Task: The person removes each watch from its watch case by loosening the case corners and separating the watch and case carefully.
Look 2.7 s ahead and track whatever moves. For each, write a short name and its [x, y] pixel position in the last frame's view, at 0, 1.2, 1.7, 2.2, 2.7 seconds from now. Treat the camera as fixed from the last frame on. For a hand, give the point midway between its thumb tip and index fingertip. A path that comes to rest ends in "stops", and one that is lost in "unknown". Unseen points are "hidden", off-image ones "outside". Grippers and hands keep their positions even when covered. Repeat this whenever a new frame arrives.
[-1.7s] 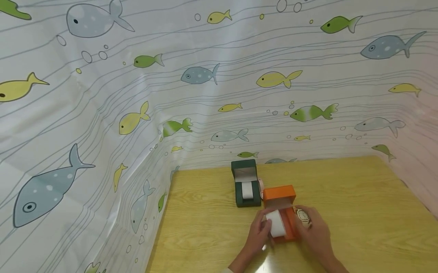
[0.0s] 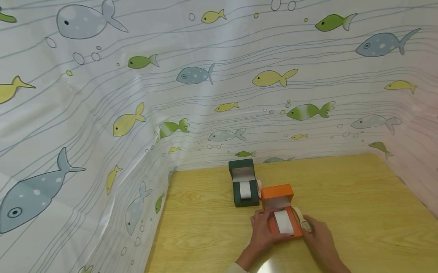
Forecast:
left hand: [282, 224] [280, 229] [277, 233] [276, 225] unknown

